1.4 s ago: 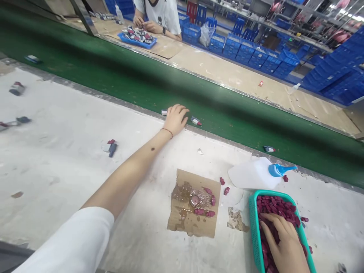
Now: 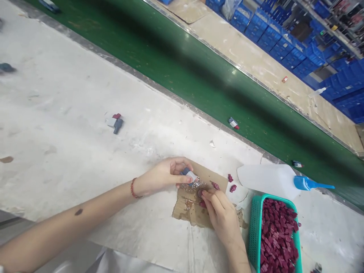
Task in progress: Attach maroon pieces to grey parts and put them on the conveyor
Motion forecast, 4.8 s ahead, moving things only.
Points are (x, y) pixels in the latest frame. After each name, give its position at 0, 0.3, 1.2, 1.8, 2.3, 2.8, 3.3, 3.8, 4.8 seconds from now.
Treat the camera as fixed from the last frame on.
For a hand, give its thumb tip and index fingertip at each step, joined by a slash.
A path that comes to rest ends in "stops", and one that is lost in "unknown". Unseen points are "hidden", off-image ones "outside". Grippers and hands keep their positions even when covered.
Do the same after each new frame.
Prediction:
grey plastic part: (189, 175) (192, 179) (197, 201) (198, 201) (196, 202) (195, 205) (202, 210) (226, 133) (267, 133)
small maroon piece: (201, 193) (202, 195) (207, 203) (210, 204) (208, 206) (205, 208) (217, 215) (240, 133) (266, 128)
left hand: (195, 182)/(193, 173) (195, 192)/(198, 177) (202, 195)/(183, 204) (201, 204)/(200, 206) (202, 207)/(193, 212) (200, 211)/(187, 215) (200, 206)/(193, 212) (207, 128)/(212, 121) (214, 119)/(217, 116)
right hand: (208, 197)/(201, 198) (207, 201)/(200, 204) (210, 206)/(206, 209) (212, 206)/(212, 205) (210, 208)/(208, 211) (203, 208)/(201, 215) (216, 209)/(209, 207) (264, 218)/(258, 216) (261, 215)/(256, 211)

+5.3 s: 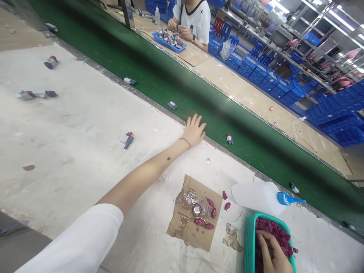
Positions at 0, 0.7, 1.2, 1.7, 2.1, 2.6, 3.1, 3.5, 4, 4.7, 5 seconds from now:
grey plastic part: (172, 105) (188, 118) (196, 180) (190, 192) (191, 205) (192, 209) (192, 209) (191, 214) (192, 216) (205, 179) (199, 132)
small maroon piece: hidden (271, 240) (197, 211) (194, 206) (205, 209) (204, 214) (199, 218) (195, 222) (193, 225) (210, 182) (205, 132)
left hand: (203, 132)/(205, 125) (184, 111)/(186, 116) (200, 179)/(196, 179) (196, 203)/(198, 189) (195, 203)/(190, 218) (197, 215)/(190, 215) (199, 211)/(190, 218) (197, 217)/(188, 223) (198, 217)/(185, 224) (190, 176)/(192, 175) (185, 129)/(189, 124)
right hand: (259, 236)/(255, 236) (276, 243)/(266, 233) (200, 213)/(194, 218) (198, 209)/(194, 217) (208, 207)/(206, 209) (207, 214)/(207, 213) (201, 220)/(202, 223) (200, 226)/(194, 230) (195, 230)/(190, 226) (253, 233)/(248, 226) (262, 243)/(254, 237)

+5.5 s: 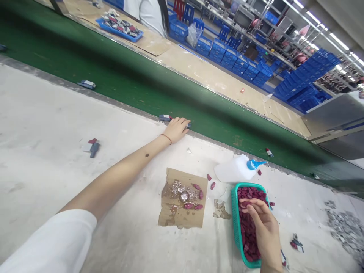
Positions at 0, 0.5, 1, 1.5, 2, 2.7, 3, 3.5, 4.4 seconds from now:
grey plastic part: (188, 125) (176, 117) (165, 148) (165, 177) (170, 187) (171, 188) (170, 189) (171, 191) (191, 124)
small maroon piece: (244, 205) (218, 191) (180, 194) (178, 192) (186, 191) (180, 190) (179, 191) (179, 192) (197, 125)
left hand: (187, 128)/(190, 123) (180, 121)/(181, 118) (180, 152)/(177, 147) (176, 183)/(174, 173) (178, 195)/(177, 189) (179, 199)/(175, 192) (179, 200)/(174, 193) (180, 200)/(173, 194) (191, 127)/(192, 124)
right hand: (247, 204)/(246, 203) (220, 192)/(216, 187) (185, 195)/(184, 199) (186, 195)/(186, 203) (192, 191)/(193, 195) (186, 190)/(186, 196) (186, 190)/(186, 198) (182, 194)/(182, 200) (241, 203)/(238, 203)

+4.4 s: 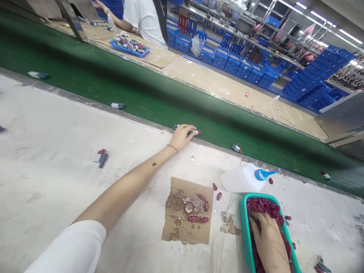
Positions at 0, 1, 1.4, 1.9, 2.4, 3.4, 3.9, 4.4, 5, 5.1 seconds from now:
grey plastic part: (193, 133) (258, 159) stops
grey plastic part: (177, 127) (179, 144) (175, 188) (171, 193) (168, 195) (173, 208) (179, 211) (174, 129) (187, 132) (187, 132)
grey plastic part: (118, 105) (118, 105) (118, 105) (118, 105) (118, 105) (118, 105) (118, 105) (118, 105) (203, 137) (204, 137)
small maroon piece: (199, 133) (260, 156) stops
small maroon piece: hidden (249, 215) (197, 203) (186, 205) (186, 204) (179, 207) (185, 210) (179, 127) (202, 138) (207, 140)
small maroon piece: hidden hidden hidden hidden hidden hidden hidden hidden (255, 216) (245, 212)
left hand: (195, 134)/(196, 131) (183, 136)/(185, 140) (182, 192)/(184, 184) (175, 192)/(180, 187) (176, 199)/(180, 195) (178, 211)/(180, 218) (178, 213)/(185, 211) (174, 130)/(178, 127) (202, 138)/(206, 134) (202, 138)/(207, 135)
right hand: (252, 217)/(248, 216) (250, 214)/(247, 208) (201, 203)/(200, 207) (192, 206)/(190, 214) (193, 206)/(191, 214) (186, 212)/(183, 216) (194, 222)/(186, 218) (256, 207)/(253, 209) (259, 210)/(250, 204) (249, 206)/(241, 206)

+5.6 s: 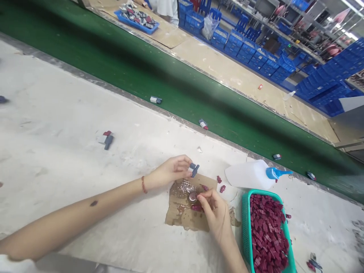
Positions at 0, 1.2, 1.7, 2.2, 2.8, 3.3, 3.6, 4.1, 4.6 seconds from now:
grey plastic part: (193, 169) (184, 194) (184, 197) (188, 164) (200, 121) stops
grey plastic part: (156, 100) (156, 100) (156, 100) (156, 100) (156, 100) (213, 129) (203, 156) (180, 175) (177, 176)
small maroon piece: (198, 196) (195, 195) (191, 194) (196, 165) (203, 137) (207, 119) stops
small maroon piece: hidden hidden hidden hidden hidden (266, 219) (233, 206) (195, 195) (191, 195)
left hand: (195, 175)/(191, 167) (190, 200)/(191, 200) (188, 203)/(190, 200) (187, 167)/(188, 166) (198, 124)/(200, 117) (209, 129)/(211, 130) (203, 156)/(202, 158) (187, 178)/(186, 176) (184, 183)/(182, 176)
right hand: (199, 194)/(198, 200) (202, 194)/(201, 202) (194, 194)/(195, 204) (236, 204)/(232, 201) (251, 211)/(245, 208) (264, 215)/(259, 212) (234, 206)/(229, 200) (195, 194)/(195, 199) (195, 195)/(197, 207)

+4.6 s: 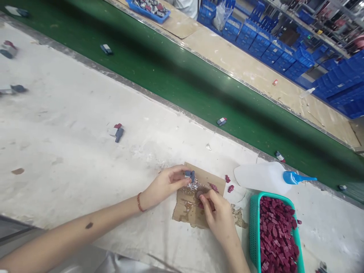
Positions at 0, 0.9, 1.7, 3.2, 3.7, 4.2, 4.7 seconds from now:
grey plastic part: (189, 176) (193, 191) (193, 195) (216, 109) stops
grey plastic part: (106, 49) (106, 49) (106, 49) (106, 49) (185, 83) (181, 86) (199, 153)
small maroon piece: (201, 196) (208, 196) (201, 195) (240, 126) stops
left hand: (193, 182)/(191, 174) (193, 195)/(198, 194) (194, 201)/(194, 200) (189, 101)/(188, 94) (185, 94)/(179, 87) (175, 87)/(179, 87) (197, 152)/(193, 145)
right hand: (203, 195)/(205, 207) (212, 194)/(211, 204) (202, 192)/(200, 203) (256, 210)/(250, 206) (269, 213)/(262, 207) (272, 210)/(264, 210) (266, 209)/(263, 207)

